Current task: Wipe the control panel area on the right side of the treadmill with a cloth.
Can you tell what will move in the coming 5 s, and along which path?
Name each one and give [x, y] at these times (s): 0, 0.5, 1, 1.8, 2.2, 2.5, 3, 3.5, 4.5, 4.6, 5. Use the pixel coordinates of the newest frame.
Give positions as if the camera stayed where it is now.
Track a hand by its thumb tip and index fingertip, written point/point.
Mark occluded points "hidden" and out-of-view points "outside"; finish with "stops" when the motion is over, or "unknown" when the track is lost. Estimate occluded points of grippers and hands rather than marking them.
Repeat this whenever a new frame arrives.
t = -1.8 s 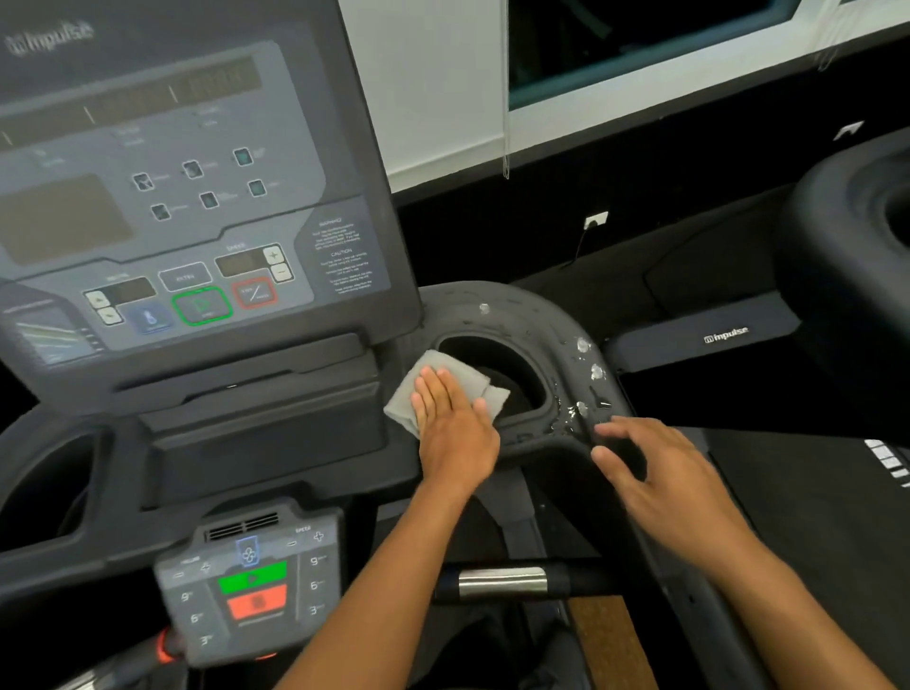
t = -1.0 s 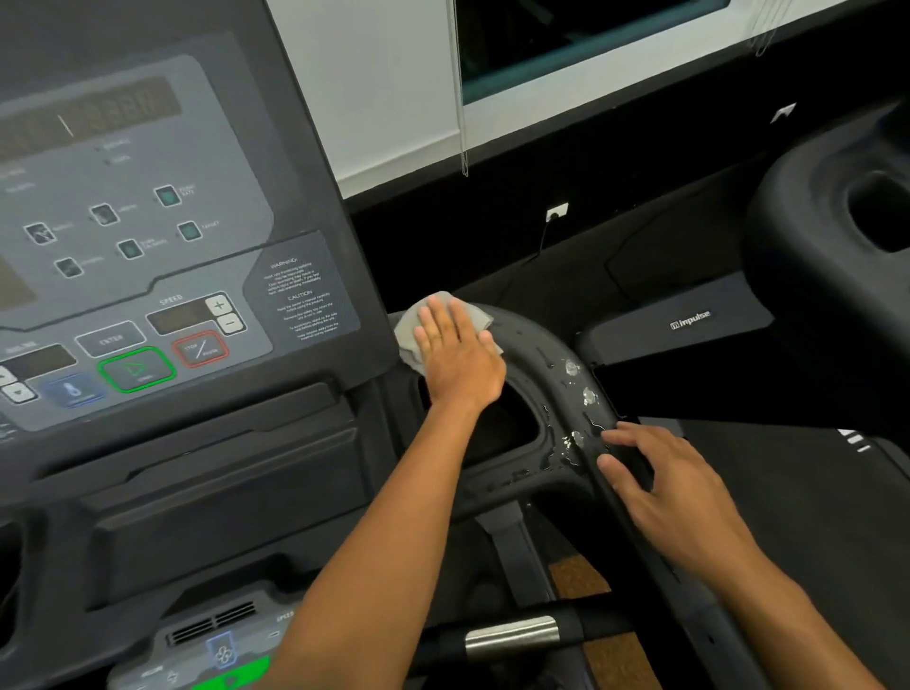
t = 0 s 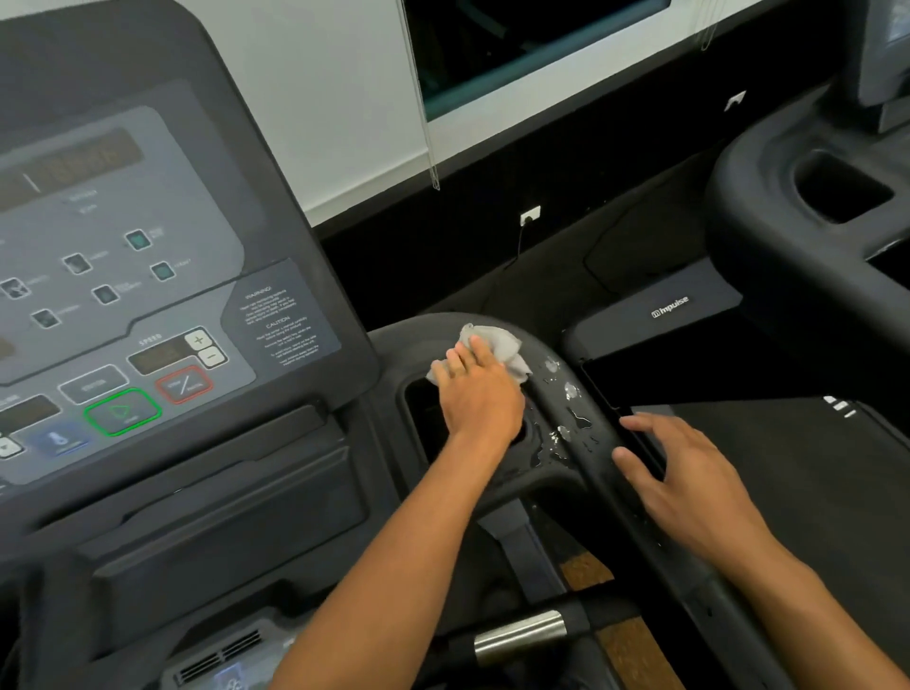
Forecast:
gray cleaning cloth: [486, 351] [508, 351] [443, 326] [510, 371] [439, 419] [517, 457] [467, 467] [459, 419] [487, 426] [481, 415] [462, 441]
left hand: [501, 374]/[464, 337] [537, 368]/[518, 332] [470, 323]/[443, 299] [527, 377]/[502, 347] [412, 418]/[442, 430] [549, 414]/[523, 444] [489, 457]/[462, 486] [433, 397]/[435, 399] [501, 409]/[506, 429] [471, 387]/[481, 409] [442, 443]/[444, 428]
right hand: [621, 456]/[626, 421] [623, 460]/[627, 427] [650, 469]/[655, 434] [614, 467]/[619, 427] [584, 464]/[588, 423] [575, 477]/[577, 437] [579, 483]/[579, 446] [579, 479]/[579, 441] [566, 477]/[568, 442] [551, 475]/[554, 441] [583, 471]/[583, 437]

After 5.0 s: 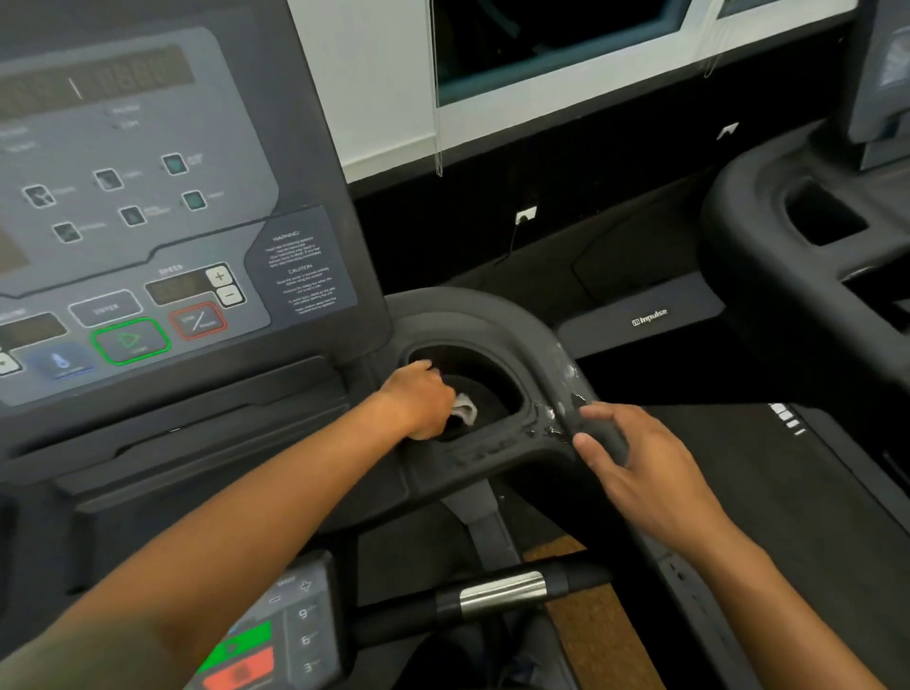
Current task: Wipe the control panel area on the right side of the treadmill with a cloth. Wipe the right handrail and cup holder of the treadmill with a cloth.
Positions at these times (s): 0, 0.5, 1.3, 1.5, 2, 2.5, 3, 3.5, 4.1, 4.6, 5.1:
gray cleaning cloth: [461, 410] [485, 388] [529, 352] [537, 362] [585, 428] [559, 385] [686, 592] [655, 534] [722, 603] [610, 417] [606, 541]
left hand: [442, 409]/[443, 397] [511, 369]/[499, 372] [551, 293]/[540, 305] [554, 329]/[550, 323] [628, 421]/[600, 430] [583, 368]/[562, 369] [736, 613]/[694, 608] [670, 477]/[638, 496] outside [614, 457]/[627, 424] [584, 482]/[598, 501]
right hand: [582, 438]/[583, 409] [605, 441]/[605, 413] [652, 460]/[654, 439] [659, 466]/[661, 447] [682, 494]/[689, 478] [716, 571]/[728, 545] outside/[828, 681] outside outside/[792, 667] outside/[782, 661] [733, 636]/[734, 596]

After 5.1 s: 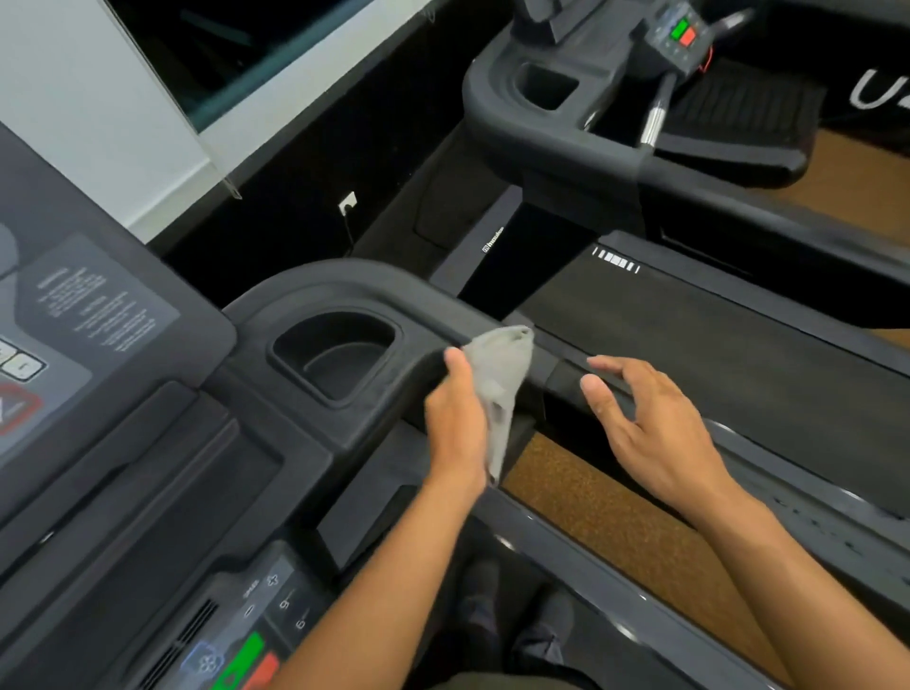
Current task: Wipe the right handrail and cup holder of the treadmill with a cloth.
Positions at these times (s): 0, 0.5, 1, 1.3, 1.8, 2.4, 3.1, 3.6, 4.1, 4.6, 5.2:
gray cleaning cloth: [498, 387] [522, 388] [391, 375] [395, 326] [343, 290] [417, 356] [419, 330] [362, 421] [544, 375] [580, 393] [815, 526]
left hand: [455, 351]/[481, 365] [552, 404]/[531, 375] [380, 365]/[386, 353] [421, 354]/[390, 320] [354, 321]/[343, 325] [424, 395]/[414, 353] [380, 360]/[409, 310] [366, 444]/[370, 390] [580, 439]/[569, 362] [623, 400]/[600, 378] [892, 539]/[822, 520]
right hand: [592, 382]/[589, 362] [601, 391]/[596, 371] [634, 395]/[623, 374] [596, 401]/[590, 379] [552, 407]/[552, 384] [508, 410]/[510, 389] [540, 404]/[542, 385] [571, 415]/[577, 390] [714, 497]/[729, 472] [848, 544]/[874, 525] outside

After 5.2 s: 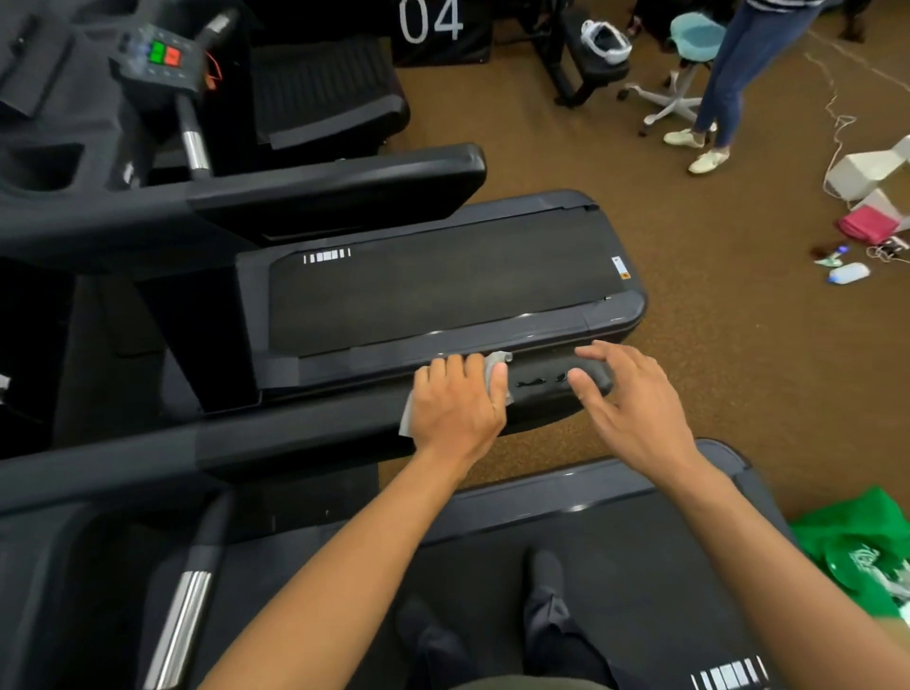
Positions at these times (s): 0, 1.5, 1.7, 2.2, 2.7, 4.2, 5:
gray cleaning cloth: [462, 393] [528, 367] [592, 364] [202, 424] [298, 427] [250, 444] [608, 496]
left hand: [493, 367]/[469, 382] [535, 349]/[530, 335] [594, 364]/[581, 353] [184, 405]/[168, 427] [332, 419]/[289, 427] [280, 405]/[283, 399] [548, 470]/[537, 448]
right hand: [578, 375]/[583, 352] [594, 333]/[593, 318] [586, 330]/[584, 315] [499, 352]/[498, 339] [470, 348]/[471, 358] [437, 353]/[415, 346] [581, 496]/[528, 499]

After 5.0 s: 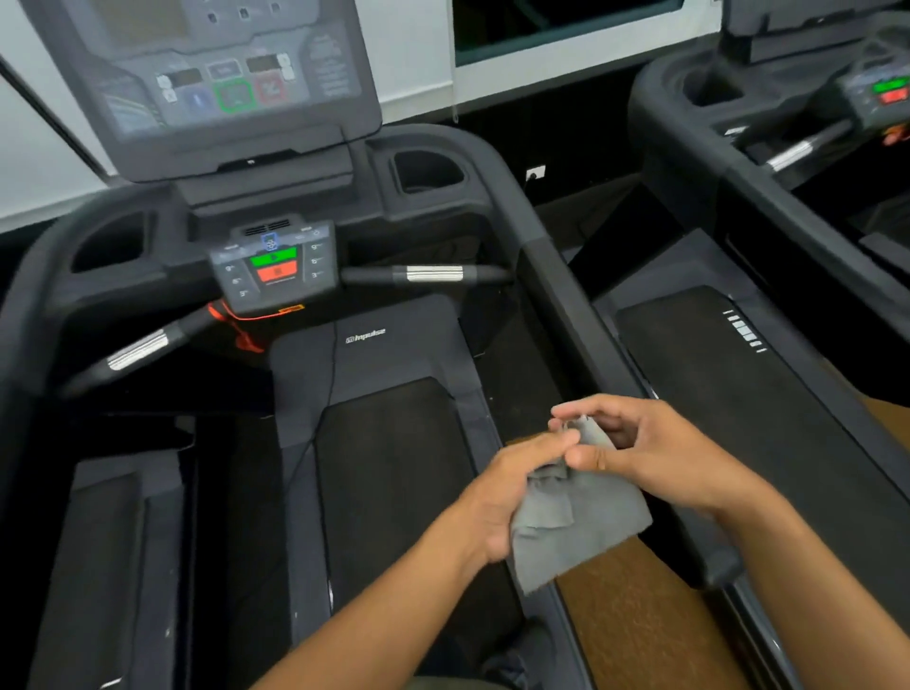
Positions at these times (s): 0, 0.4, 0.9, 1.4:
gray cleaning cloth: [574, 506] [452, 487] [103, 593] outside
left hand: [584, 437]/[601, 453] [439, 497]/[436, 451] [68, 594]/[104, 576] outside
right hand: [570, 457]/[555, 419] [437, 462]/[423, 427] [110, 596]/[98, 557] outside

